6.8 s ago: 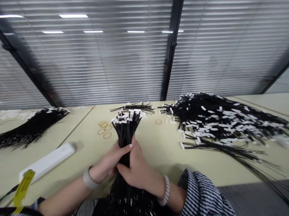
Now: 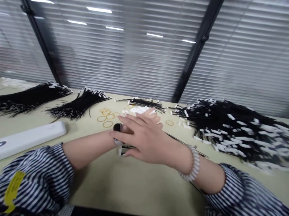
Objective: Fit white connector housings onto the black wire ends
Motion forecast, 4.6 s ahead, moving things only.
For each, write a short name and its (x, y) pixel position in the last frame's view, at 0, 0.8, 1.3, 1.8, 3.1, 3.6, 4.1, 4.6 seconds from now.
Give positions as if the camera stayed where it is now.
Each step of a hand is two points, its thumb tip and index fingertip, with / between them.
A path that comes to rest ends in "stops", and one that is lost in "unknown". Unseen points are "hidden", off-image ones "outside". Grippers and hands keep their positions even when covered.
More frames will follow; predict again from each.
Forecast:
black wire harness with white connector: hidden hidden (152, 126) (158, 120) (151, 123) (148, 128) (151, 141) (153, 143)
white connector housing: hidden hidden hidden hidden hidden hidden (147, 108) (142, 123)
right hand: (125, 154)/(112, 131) (123, 152)/(114, 128) (149, 130)/(150, 126) (156, 122)/(156, 122) unknown

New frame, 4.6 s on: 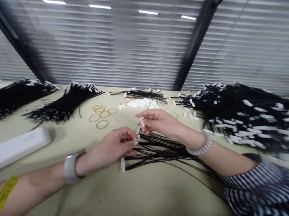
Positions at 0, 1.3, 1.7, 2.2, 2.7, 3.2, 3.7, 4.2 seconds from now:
black wire harness with white connector: (158, 148) (152, 149) (155, 145) (154, 151) (154, 152) stops
white connector housing: (143, 123) (136, 136) (134, 139) (134, 139) (129, 137) (129, 143) (128, 145) (127, 153)
left hand: (141, 142)/(137, 142) (137, 142)/(137, 144) (135, 142)/(134, 146) (136, 144)/(137, 146) (136, 141)/(132, 143) (134, 145)/(134, 147) (131, 145)/(135, 147) (127, 148)/(135, 150)
right hand: (141, 122)/(136, 118) (138, 128)/(136, 130) (141, 133)/(146, 138) (141, 144)/(139, 146) (139, 140)/(146, 148) (140, 145)/(151, 150) (142, 139)/(154, 147) (140, 147)/(146, 151)

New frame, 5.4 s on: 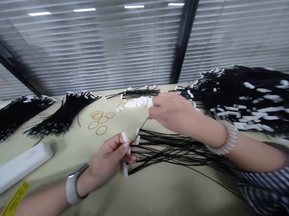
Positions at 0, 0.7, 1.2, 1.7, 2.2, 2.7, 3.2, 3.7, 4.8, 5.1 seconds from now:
black wire harness with white connector: (154, 150) (150, 147) (151, 148) (150, 151) (148, 151) (150, 156) (150, 153) (144, 153) (147, 148) (148, 149)
white connector housing: (125, 138) (125, 135) (126, 135) (129, 137) (130, 138) (131, 144) (130, 136) (124, 138) (124, 135) (125, 136)
left hand: (131, 144)/(130, 146) (131, 140)/(132, 143) (132, 141)/(133, 143) (133, 145)/(135, 147) (135, 145)/(135, 149) (137, 150)/(136, 158) (136, 140)/(134, 148) (128, 141)/(130, 147) (129, 137)/(131, 145) (131, 138)/(132, 147)
right hand: (151, 115)/(156, 119) (187, 59)/(186, 43) (147, 119)/(143, 120) (138, 129)/(137, 135) (139, 131)/(140, 139) (137, 135)/(137, 143) (137, 128)/(136, 131) (140, 145)/(148, 152) (143, 125)/(144, 131) (141, 126)/(143, 132)

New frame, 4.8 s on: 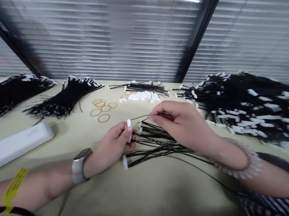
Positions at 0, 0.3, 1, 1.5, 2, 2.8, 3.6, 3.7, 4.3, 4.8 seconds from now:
black wire harness with white connector: (153, 138) (152, 139) (154, 139) (155, 140) (154, 146) (149, 144) (148, 140) (146, 140) (146, 142) (145, 139)
white connector housing: (129, 124) (130, 125) (132, 126) (132, 127) (133, 132) (135, 130) (128, 129) (127, 129) (126, 129) (127, 123)
left hand: (134, 126)/(135, 134) (136, 127)/(135, 136) (138, 130)/(136, 137) (138, 131)/(138, 137) (139, 136)/(136, 144) (140, 135)/(139, 143) (134, 131)/(136, 138) (133, 133)/(135, 138) (133, 131)/(135, 137) (134, 126)/(133, 132)
right hand: (152, 115)/(153, 121) (148, 117)/(149, 122) (146, 117)/(153, 127) (147, 120)/(152, 129) (142, 124)/(144, 132) (140, 125)/(145, 133) (150, 137)/(159, 146) (148, 139)/(153, 148) (152, 138)/(155, 145) (155, 137)/(155, 144)

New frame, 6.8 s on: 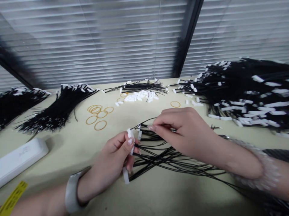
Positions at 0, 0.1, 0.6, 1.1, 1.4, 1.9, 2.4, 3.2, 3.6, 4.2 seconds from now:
black wire harness with white connector: (154, 154) (154, 154) (154, 154) (155, 154) (154, 154) (154, 154) (156, 158) (150, 153) (149, 151) (157, 156)
white connector housing: (130, 134) (130, 134) (131, 134) (131, 134) (130, 134) (130, 133) (135, 140) (129, 134) stops
left hand: (137, 137)/(137, 145) (137, 137)/(137, 145) (137, 137)/(137, 145) (136, 137)/(137, 145) (137, 137)/(137, 144) (136, 137)/(137, 145) (141, 142)/(140, 155) (136, 137)/(137, 145) (137, 137)/(138, 145) (135, 135)/(137, 144)
right hand: (155, 127)/(156, 134) (155, 127)/(156, 134) (155, 125)/(156, 133) (155, 126)/(157, 134) (156, 128)/(156, 135) (156, 131)/(158, 138) (151, 133)/(149, 138) (152, 147)/(163, 154) (151, 142)/(159, 152) (202, 87)/(185, 76)

